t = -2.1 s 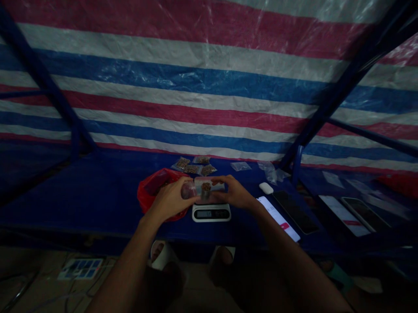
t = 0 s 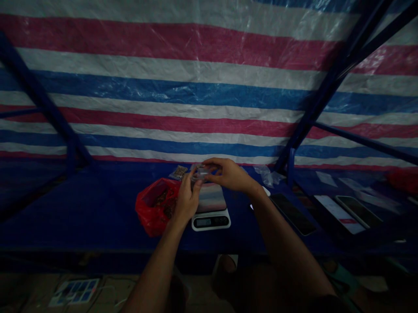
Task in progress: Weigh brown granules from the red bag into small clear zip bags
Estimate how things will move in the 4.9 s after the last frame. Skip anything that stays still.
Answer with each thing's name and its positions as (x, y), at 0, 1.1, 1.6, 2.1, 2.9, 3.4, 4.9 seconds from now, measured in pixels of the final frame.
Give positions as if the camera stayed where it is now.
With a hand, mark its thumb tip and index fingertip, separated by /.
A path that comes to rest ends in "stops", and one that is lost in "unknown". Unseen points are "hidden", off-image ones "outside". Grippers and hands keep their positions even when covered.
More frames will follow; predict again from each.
red plastic bag of granules: (157, 205) (168, 207) (164, 204) (160, 201) (158, 197) (156, 195) (162, 198)
small clear zip bag: (200, 173) (222, 161) (218, 178) (218, 178) (218, 178) (218, 178) hidden
left hand: (200, 179)/(197, 168) (171, 186)/(172, 187) (149, 193)/(150, 195) (146, 190)/(135, 182) (163, 206)/(165, 202) (168, 207)/(168, 204) (170, 207)/(172, 204)
right hand: (206, 176)/(200, 164) (220, 166)/(219, 164) (182, 186)/(182, 187) (181, 181)/(174, 179) (172, 199)/(169, 201) (174, 192)/(172, 196) (202, 191)/(197, 188)

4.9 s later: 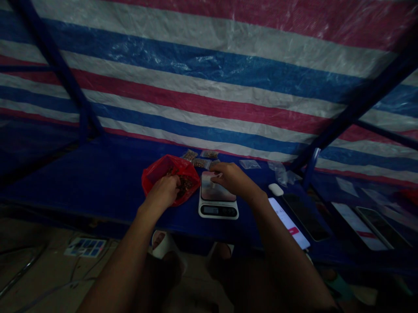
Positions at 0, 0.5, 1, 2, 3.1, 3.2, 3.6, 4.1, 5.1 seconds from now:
small clear measuring cup: (214, 181) (214, 183) (229, 177) (221, 178) (218, 182) stops
left hand: (178, 189)/(180, 187) (178, 190)/(179, 190) (177, 185)/(179, 186) (220, 178)/(223, 179) (180, 187)/(183, 183) (182, 188)/(183, 184) (183, 185)/(186, 184) (200, 178)/(204, 178) (224, 174)/(230, 170)
right hand: (213, 178)/(208, 174) (215, 174)/(208, 169) (226, 179)/(224, 172) (228, 166)/(224, 164) (225, 166)/(221, 165) (223, 166)/(219, 165) (223, 167)/(219, 167) (226, 167)/(222, 169) (231, 168)/(226, 170)

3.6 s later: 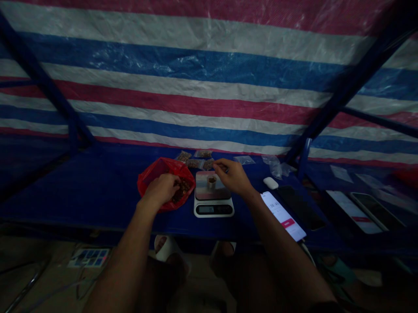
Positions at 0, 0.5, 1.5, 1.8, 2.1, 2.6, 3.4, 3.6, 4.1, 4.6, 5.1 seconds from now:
small clear zip bag: hidden hidden hidden hidden hidden hidden (225, 165) (226, 165) (227, 161) (195, 174) (197, 183)
left hand: (178, 188)/(181, 186) (192, 180)/(196, 179) (215, 173)/(222, 169) (207, 169)/(214, 164) (200, 186)/(205, 179) (212, 175)/(214, 167) (176, 187)/(177, 185) (177, 189)/(179, 189) (189, 178)/(191, 180) (208, 182)/(198, 162) (203, 189)/(195, 175)
right hand: (214, 166)/(211, 166) (217, 166)/(214, 168) (222, 166)/(218, 169) (221, 166)/(218, 168) (220, 166)/(217, 169) (220, 167)/(217, 169) (231, 169)/(226, 166) (229, 168)/(227, 164) (229, 161)/(231, 164) (205, 170)/(204, 179) (219, 181)/(217, 169)

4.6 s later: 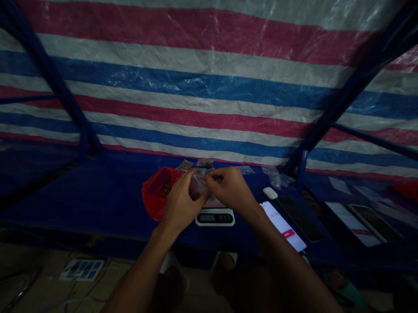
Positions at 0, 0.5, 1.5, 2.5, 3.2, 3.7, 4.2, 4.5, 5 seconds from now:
small clear zip bag: (199, 182) (199, 191) (201, 194) (206, 189) (188, 190) (200, 190) (204, 189) stops
left hand: (210, 190)/(201, 170) (205, 197)/(198, 183) (207, 201)/(203, 194) (214, 196)/(210, 187) (192, 178)/(198, 180) (199, 179)/(203, 181) (200, 181)/(200, 182) stops
right hand: (208, 178)/(206, 187) (220, 189)/(218, 178) (212, 198)/(207, 188) (211, 187)/(205, 176) (213, 193)/(210, 180) (210, 180)/(208, 180) (212, 181)/(212, 184) (212, 180)/(214, 184) (207, 184)/(209, 186)

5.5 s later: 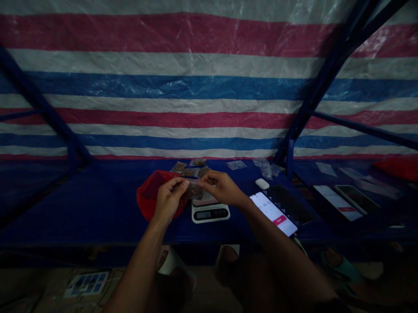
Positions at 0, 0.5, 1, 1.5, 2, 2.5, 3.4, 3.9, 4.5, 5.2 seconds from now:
red plastic bag of granules: (155, 195) (155, 195) (163, 194) (162, 199) (164, 199) (165, 197) (165, 201) (165, 202) (166, 202) (168, 204)
small clear zip bag: (193, 190) (183, 194) (191, 166) stops
left hand: (187, 180)/(186, 182) (178, 181)/(177, 183) (174, 202)/(176, 193) (151, 183)/(141, 178) (159, 179)/(159, 174) (162, 178)/(163, 178) (167, 189)/(166, 183) (167, 187)/(164, 185) (166, 187)/(166, 186) (168, 187)/(169, 187)
right hand: (199, 183)/(202, 186) (193, 187)/(194, 186) (193, 168)/(191, 161) (178, 196)/(171, 199) (180, 196)/(172, 197) (177, 195)/(173, 197) (171, 194)/(170, 190) (171, 194)/(170, 193) (168, 196)/(172, 194) (172, 194)/(173, 193)

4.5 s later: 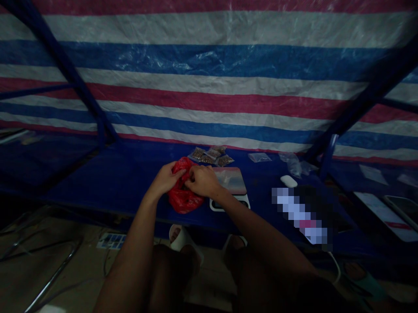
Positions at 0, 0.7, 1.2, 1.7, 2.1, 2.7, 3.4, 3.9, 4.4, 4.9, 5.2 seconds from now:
red plastic bag of granules: (186, 186) (188, 187) (187, 187) (187, 186) (192, 182) (190, 172) (189, 176) stops
left hand: (186, 171)/(185, 170) (189, 171)/(189, 171) (188, 171)/(187, 168) (181, 173)/(174, 163) (179, 190)/(187, 182) (183, 180)/(190, 177) (192, 191)/(191, 183) (195, 190)/(198, 184) unknown
right hand: (187, 180)/(191, 179) (191, 179)/(192, 177) (190, 177)/(189, 176) (197, 186)/(194, 188) (196, 193)/(186, 198) (190, 186)/(186, 181) (197, 180)/(191, 181) (215, 168)/(212, 164) (223, 169)/(220, 167) stops

